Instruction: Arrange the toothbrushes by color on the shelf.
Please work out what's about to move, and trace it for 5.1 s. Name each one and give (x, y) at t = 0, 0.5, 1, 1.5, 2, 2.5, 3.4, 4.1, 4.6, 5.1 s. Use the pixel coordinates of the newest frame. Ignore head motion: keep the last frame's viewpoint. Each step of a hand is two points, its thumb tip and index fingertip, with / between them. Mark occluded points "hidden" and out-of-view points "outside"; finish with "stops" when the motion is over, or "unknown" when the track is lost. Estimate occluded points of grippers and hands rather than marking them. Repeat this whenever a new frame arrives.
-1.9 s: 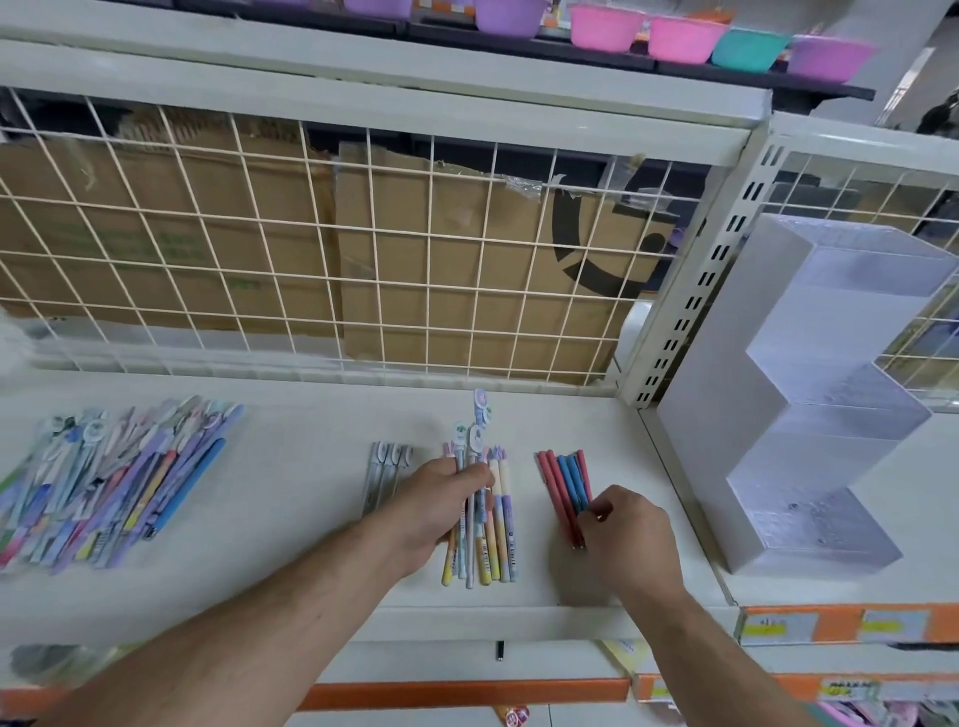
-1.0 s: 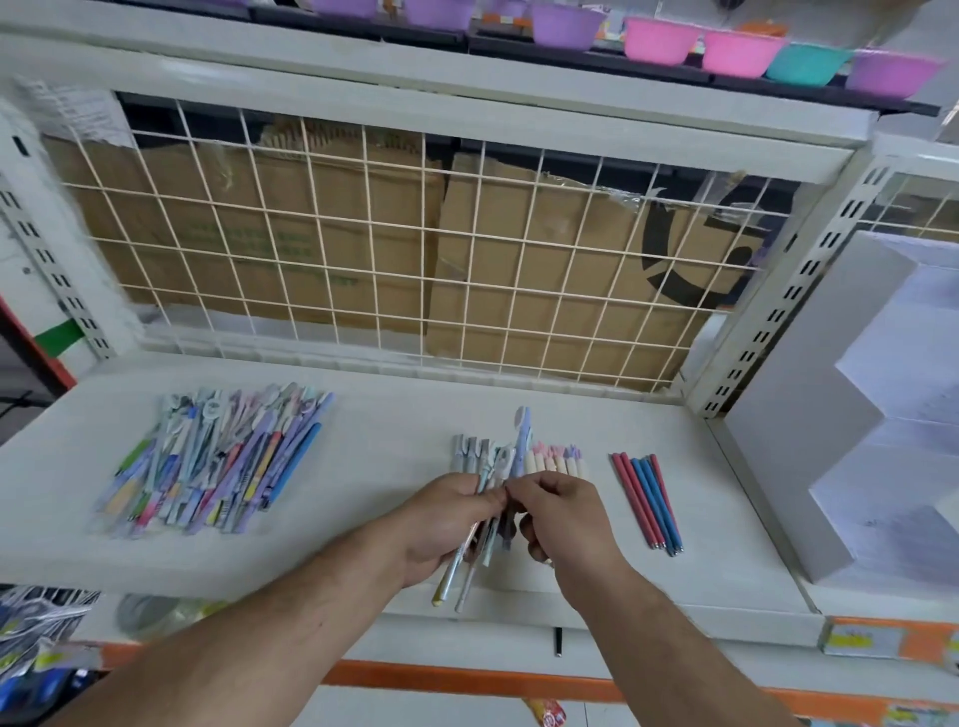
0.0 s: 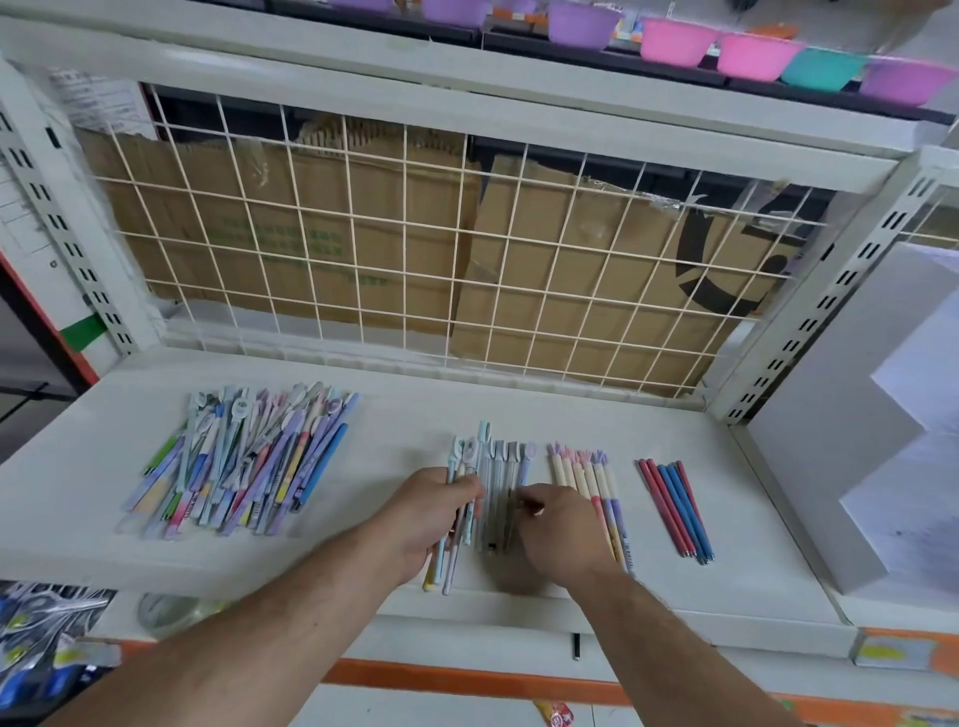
first bunch of pastel toothbrushes: (456, 517) (449, 517) (444, 518) (443, 509) (425, 503) (431, 501) (490, 520) (455, 502) stops
left hand: (476, 484)/(482, 497) (473, 479)/(481, 496) (470, 480)/(465, 498) (468, 466)/(474, 485) (437, 462)/(460, 478) (440, 474)/(456, 469) (523, 490)/(517, 491) (470, 462)/(451, 468) (449, 472)/(448, 471) (416, 466)/(415, 447)
right hand: (530, 513)/(515, 517) (505, 482)/(496, 486) (514, 496)/(516, 506) (458, 514)/(475, 525) (507, 492)/(497, 500) (446, 512)/(466, 517) (594, 506)/(605, 540) (548, 524)/(545, 531) (498, 527)/(493, 516) (466, 495)/(463, 502)

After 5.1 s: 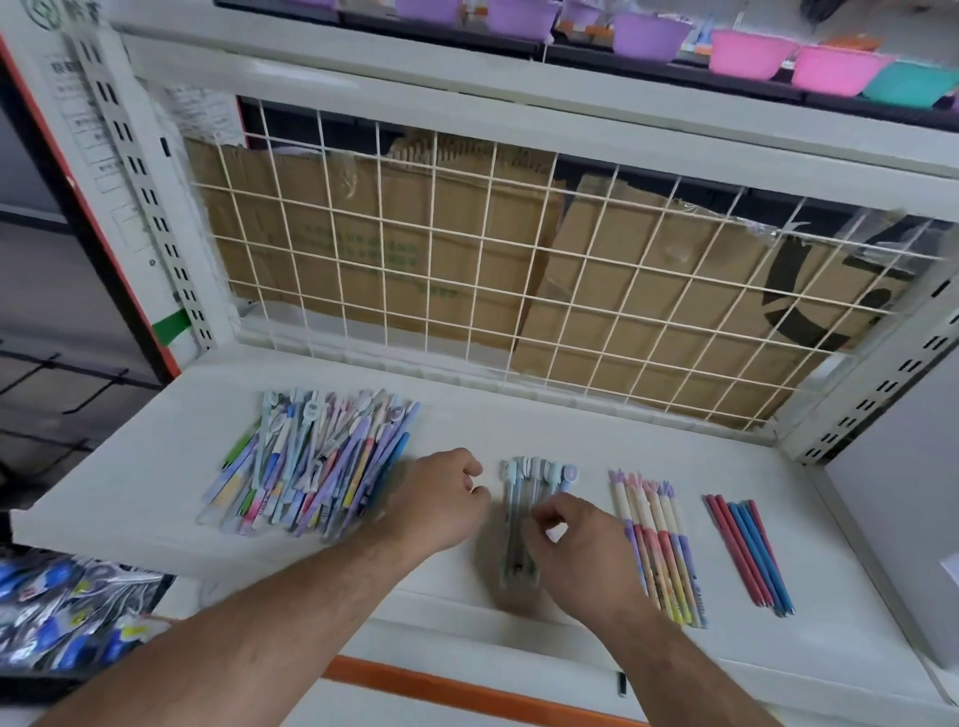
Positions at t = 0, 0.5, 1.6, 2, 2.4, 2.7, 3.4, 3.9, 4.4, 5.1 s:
second bunch of pastel toothbrushes: hidden hidden (431, 447) (436, 447) (431, 462) (473, 480) (530, 499) (496, 501) (511, 494) (508, 478)
blue pen: (387, 468) hidden (431, 449) (427, 447) (433, 459) (471, 471) (532, 502) (496, 494) (506, 499) (504, 497)
left hand: (481, 483)/(479, 463) (414, 458)/(381, 448) (400, 473)/(401, 464) (399, 473)/(406, 448) (451, 444)/(451, 470) (486, 468)/(485, 486) (538, 491)/(551, 508) (506, 492)/(517, 494) (526, 485)/(538, 494) (514, 496)/(529, 500)
right hand: (532, 518)/(529, 525) (475, 508)/(470, 499) (472, 508)/(467, 513) (488, 521)/(478, 523) (500, 519)/(493, 527) (482, 513)/(493, 531) (568, 531)/(565, 548) (578, 532)/(577, 552) (505, 560)/(517, 586) (547, 497)/(540, 513)

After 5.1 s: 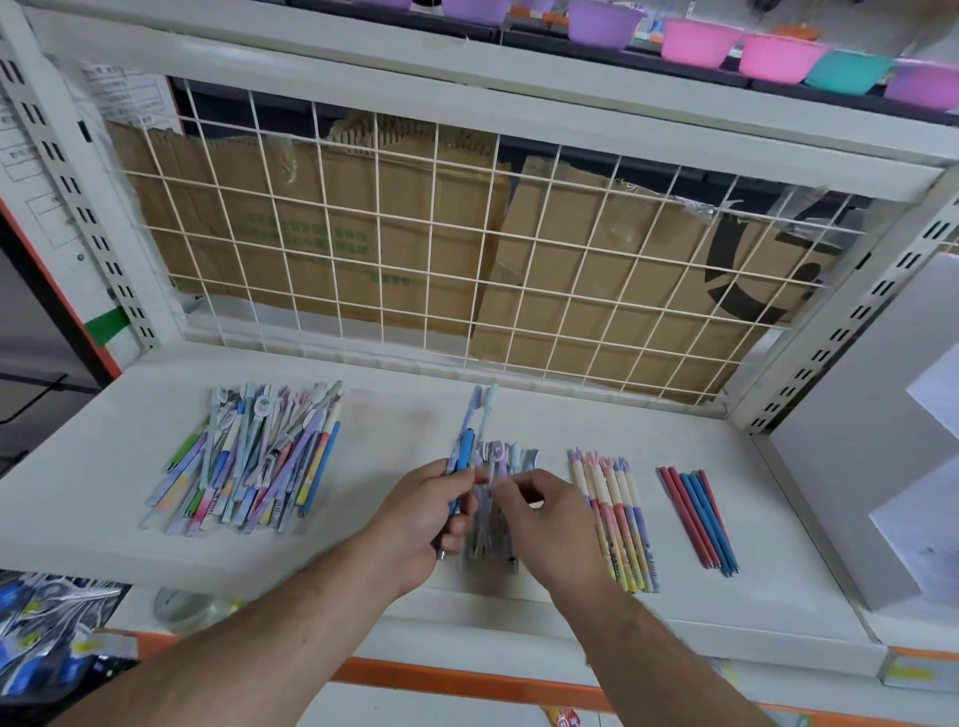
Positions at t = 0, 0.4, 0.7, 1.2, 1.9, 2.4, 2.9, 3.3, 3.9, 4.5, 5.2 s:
second bunch of pastel toothbrushes: (465, 462) (462, 474) (458, 469) (493, 477) (494, 503) hidden hidden hidden hidden hidden hidden
blue pen: (458, 480) (462, 482) (466, 485) (481, 519) (441, 496) (550, 490) (706, 508) (720, 513) stops
left hand: (469, 478)/(485, 481) (469, 482)/(483, 496) (464, 475)/(479, 501) (489, 491)/(491, 538) (452, 485)/(465, 495) (560, 473)/(551, 482) (613, 493)/(618, 492) (622, 490)/(629, 492) (577, 498)/(586, 496) (402, 470)/(398, 464) (347, 456)/(326, 443)
right hand: (501, 477)/(496, 493) (532, 481)/(529, 496) (511, 490)/(517, 499) (505, 465)/(488, 473) (507, 485)/(504, 484) (555, 515)/(558, 515) (718, 536)/(704, 528) (734, 539)/(729, 534) (667, 507)/(664, 517) (440, 488)/(443, 473) (408, 478)/(413, 467)

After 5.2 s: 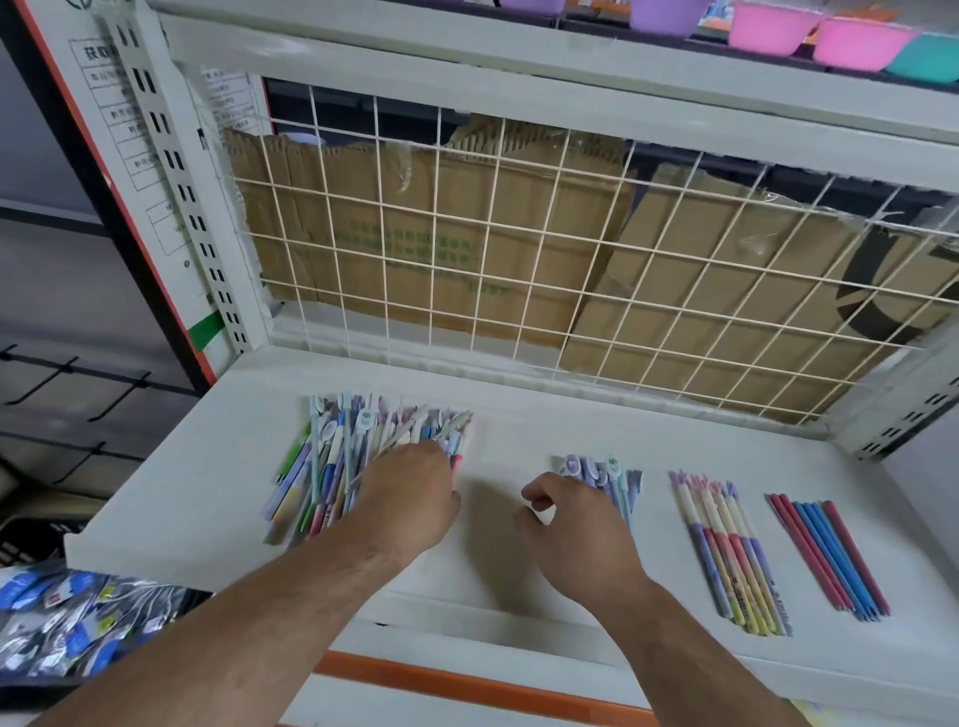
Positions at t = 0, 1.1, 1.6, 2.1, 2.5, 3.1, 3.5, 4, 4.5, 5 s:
third bunch of pastel toothbrushes: hidden (473, 449) (469, 469) (564, 518) (637, 532) (728, 541) (724, 542) (708, 544) (699, 543) (671, 538)
blue pen: hidden hidden (496, 452) (609, 507) (763, 537) (905, 569) stops
red pen: (859, 558) (859, 558) (859, 558) (859, 558) (859, 558) (859, 558) (870, 548) (823, 536) (821, 540) (864, 566)
left hand: (453, 474)/(430, 459) (452, 483)/(456, 455) (493, 446)/(497, 457) (590, 501)/(600, 511) (660, 512)/(669, 519) (754, 522)/(770, 536) (749, 522)/(768, 538) (734, 522)/(746, 537) (728, 523)/(741, 538) (704, 522)/(712, 537)
right hand: (522, 502)/(522, 488) (573, 536)/(563, 531) (608, 570)/(604, 575) (590, 542)/(601, 544) (740, 555)/(737, 556) (889, 589)/(880, 593) (894, 577)/(881, 586) (833, 565)/(838, 583) (830, 561)/(830, 566) (700, 559)/(709, 573)

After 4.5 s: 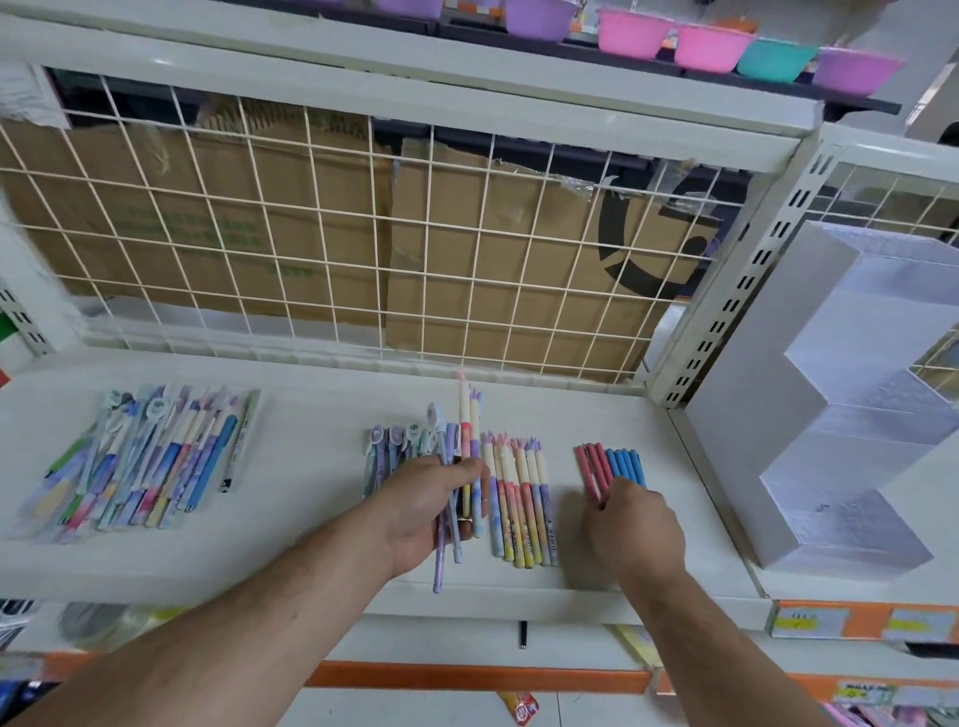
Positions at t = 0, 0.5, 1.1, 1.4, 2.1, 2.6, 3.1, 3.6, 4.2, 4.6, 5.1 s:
third bunch of pastel toothbrushes: (454, 487) (426, 485) (402, 492) (405, 496) (404, 506) (403, 512) (348, 509) (344, 493) (346, 501) (356, 490) (371, 492)
red pen: (589, 477) (566, 484) stops
left hand: (482, 466)/(491, 478) (457, 466)/(463, 480) (421, 474)/(441, 481) (427, 479)/(446, 483) (428, 487)/(449, 503) (440, 506)/(454, 504) (374, 492)/(396, 500) (369, 460)/(394, 471) (357, 456)/(377, 490) (376, 476)/(344, 484) (385, 461)/(371, 466)
right hand: (604, 496)/(608, 501) (445, 500)/(459, 513) (517, 496)/(524, 521) (502, 507)/(515, 523) (511, 472)/(517, 494) (450, 461)/(452, 486) (417, 474)/(421, 485) (358, 481)/(373, 502) (426, 475)/(420, 500) (428, 475)/(415, 484) (431, 482)/(415, 490)

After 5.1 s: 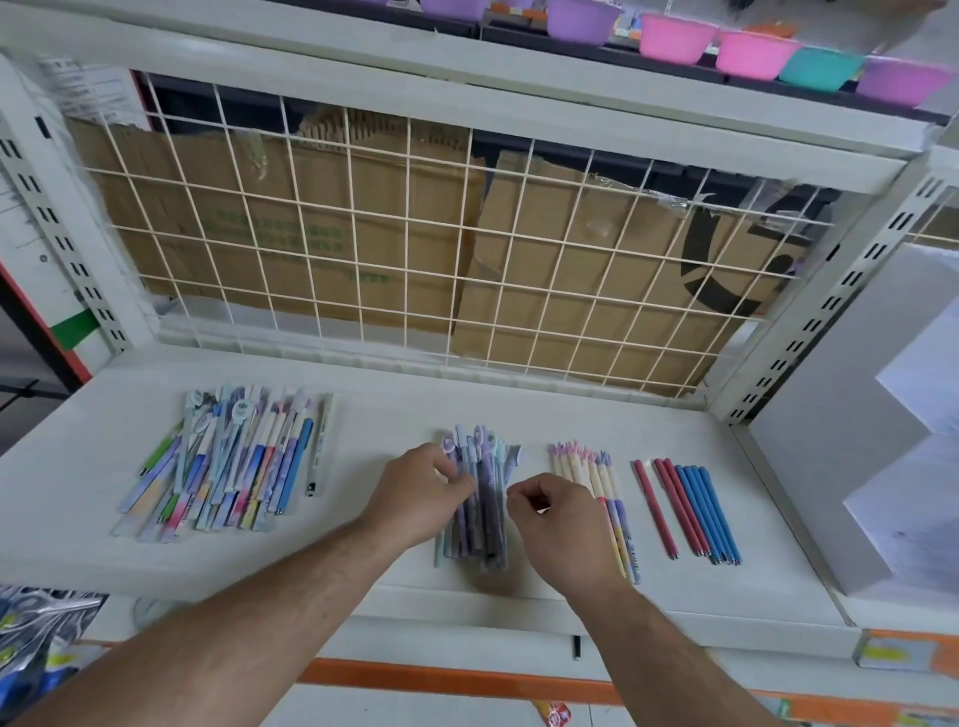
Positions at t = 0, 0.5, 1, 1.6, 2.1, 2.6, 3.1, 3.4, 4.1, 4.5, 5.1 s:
bunch of lilac and clear pens: hidden hidden hidden (336, 429) (357, 440) (418, 491) (479, 504) (528, 506) (592, 504) (588, 506) (538, 529)
blue pen: (294, 465) (302, 450) (310, 436) (334, 454) (358, 471) (434, 494) (538, 502) (654, 515) (739, 507) stops
left hand: (469, 471)/(454, 476) (333, 457)/(313, 443) (336, 451)/(285, 433) (305, 470)/(320, 448) (359, 441)/(354, 464) (442, 483)/(453, 498) (493, 497)/(503, 519) (544, 502)/(554, 520) (609, 495)/(624, 513) (608, 494)/(625, 514) (564, 515)/(579, 541)
right hand: (520, 495)/(506, 503) (386, 484)/(388, 463) (371, 472)/(374, 456) (375, 470)/(377, 457) (400, 484)/(398, 482) (439, 475)/(433, 493) (543, 489)/(536, 502) (648, 517)/(646, 503) (742, 522)/(722, 524) (729, 505)/(720, 494) (564, 492)/(573, 512)

